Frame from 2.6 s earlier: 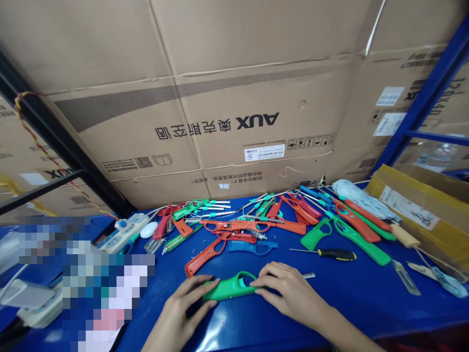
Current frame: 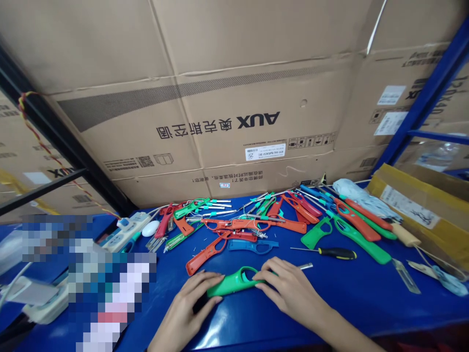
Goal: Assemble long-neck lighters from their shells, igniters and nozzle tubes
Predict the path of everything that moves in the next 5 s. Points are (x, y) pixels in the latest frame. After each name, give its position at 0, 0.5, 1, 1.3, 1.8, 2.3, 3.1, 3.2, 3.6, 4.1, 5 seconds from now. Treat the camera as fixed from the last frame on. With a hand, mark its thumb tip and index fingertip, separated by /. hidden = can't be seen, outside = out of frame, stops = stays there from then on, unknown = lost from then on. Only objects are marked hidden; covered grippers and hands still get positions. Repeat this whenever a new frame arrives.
green lighter shell half: (234, 283) (235, 283) (235, 282) (235, 283) (235, 283) (237, 283) (240, 282) (240, 282) (241, 282) (243, 280) (241, 289)
green long-neck lighter body: (238, 288) (239, 289) (239, 288) (239, 289) (239, 289) (241, 289) (243, 286) (243, 286) (243, 284) (246, 282) (244, 287)
left hand: (219, 298)/(226, 280) (220, 297)/(229, 281) (221, 299)/(227, 279) (221, 298)/(228, 279) (221, 298)/(229, 281) (223, 299)/(231, 279) (224, 297)/(228, 278) (225, 297)/(227, 280) (226, 301)/(226, 287) (233, 298)/(233, 284) (252, 292)/(251, 292)
right hand: (259, 284)/(254, 282) (260, 286)/(254, 285) (257, 285)/(255, 282) (257, 285)/(255, 282) (258, 287)/(256, 285) (260, 286)/(257, 285) (257, 288)/(251, 278) (257, 287)/(250, 277) (257, 286)/(251, 279) (259, 282)/(257, 279) (244, 250)/(251, 270)

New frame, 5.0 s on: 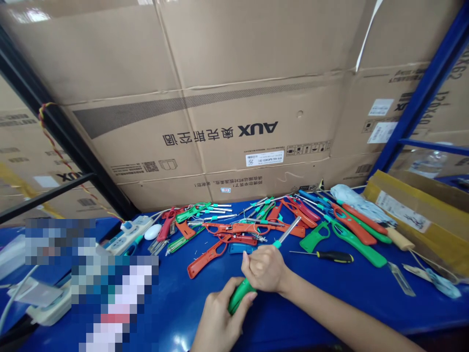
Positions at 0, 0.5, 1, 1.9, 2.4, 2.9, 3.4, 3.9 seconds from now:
green lighter shell half: (242, 290) (237, 283) (228, 287) (220, 294) (236, 287) (238, 277) (237, 271) (237, 271)
green long-neck lighter body: (244, 288) (241, 280) (233, 283) (226, 292) (240, 288) (242, 278) (242, 272) (242, 272)
red lighter shell half: (207, 258) (207, 258) (207, 258) (207, 258) (207, 258) (207, 258) (215, 250) (212, 245)
left hand: (252, 293)/(252, 293) (234, 291)/(235, 299) (219, 304)/(219, 300) (209, 296)/(207, 316) (217, 290)/(220, 307) (226, 290)/(229, 273) (224, 252)/(227, 245) (218, 251)/(220, 237)
right hand: (245, 252)/(251, 271) (247, 239)/(252, 255) (254, 236)/(254, 239) (258, 274)/(256, 277) (267, 282)/(260, 277) (272, 277)/(269, 275) (248, 247)/(246, 249) (282, 243)/(283, 242)

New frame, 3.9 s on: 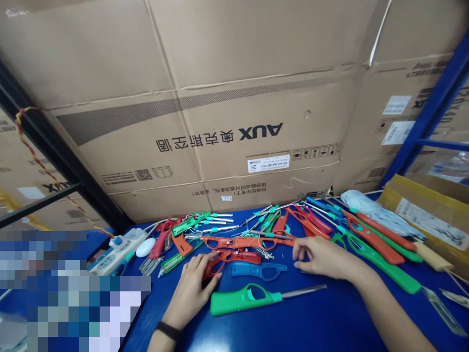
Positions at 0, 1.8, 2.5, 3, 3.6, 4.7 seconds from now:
green long-neck lighter body: (246, 299) (246, 299) (246, 299) (242, 301) (235, 294) (235, 295)
black and yellow screwdriver: hidden hidden (275, 235) (262, 310) (253, 286) (257, 289)
red lighter shell half: (212, 264) (179, 255) (178, 257) (164, 270) stops
left hand: (218, 272)/(220, 254) (185, 263)/(185, 259) (181, 263)/(182, 265) (199, 274)/(202, 272) (198, 304)/(204, 308) (209, 291)/(213, 289)

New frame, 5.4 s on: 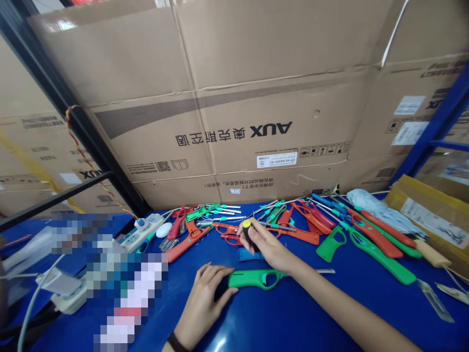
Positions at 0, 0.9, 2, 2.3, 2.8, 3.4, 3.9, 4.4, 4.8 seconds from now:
green long-neck lighter body: (254, 279) (254, 285) (254, 285) (254, 287) stops
black and yellow screwdriver: (248, 235) (227, 248) (227, 251) (232, 266) (221, 269) (227, 264) (222, 271) (229, 265) (226, 268)
left hand: (235, 288)/(237, 272) (238, 294)/(240, 280) (238, 295)/(240, 280) (238, 296)/(241, 282) stops
right hand: (246, 230)/(238, 238) (228, 237)/(217, 249) (229, 241)/(219, 251) (227, 260)/(223, 262) (219, 260)/(222, 256) (231, 249)/(219, 260) (221, 271)/(224, 261) (230, 257)/(225, 262) (227, 261)/(220, 263)

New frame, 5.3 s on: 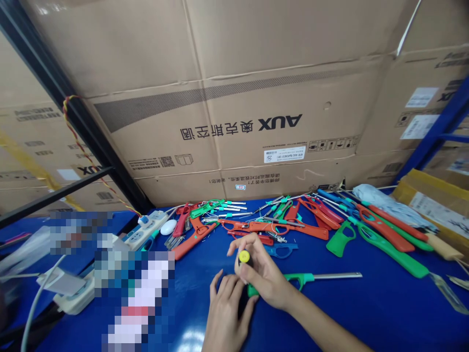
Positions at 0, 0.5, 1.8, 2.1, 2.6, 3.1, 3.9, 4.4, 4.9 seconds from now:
green long-neck lighter body: (270, 285) (269, 285) (267, 286) (266, 284) (266, 290) (279, 311) (240, 304) (124, 268) (135, 261)
black and yellow screwdriver: (245, 266) (243, 269) (244, 273) (244, 283) (258, 268) (284, 261) (361, 220) (346, 233) (319, 222)
red lighter shell half: (191, 242) (191, 242) (191, 242) (191, 242) (191, 242) (191, 242) (191, 242) (191, 242) (200, 235)
left hand: (250, 295)/(253, 279) (250, 295)/(253, 280) (250, 296)/(252, 280) (247, 299)/(254, 280) (254, 296)/(255, 279) (247, 313)/(253, 299) (235, 319)/(231, 299) (126, 268)/(113, 275) (199, 241)/(190, 237)
right hand: (243, 261)/(238, 255) (246, 257)/(231, 267) (246, 261)/(227, 275) (235, 301)/(240, 283) (233, 271)/(248, 271) (246, 272)/(282, 258) (379, 196)/(360, 214) (348, 205)/(345, 221) (305, 216)/(311, 228)

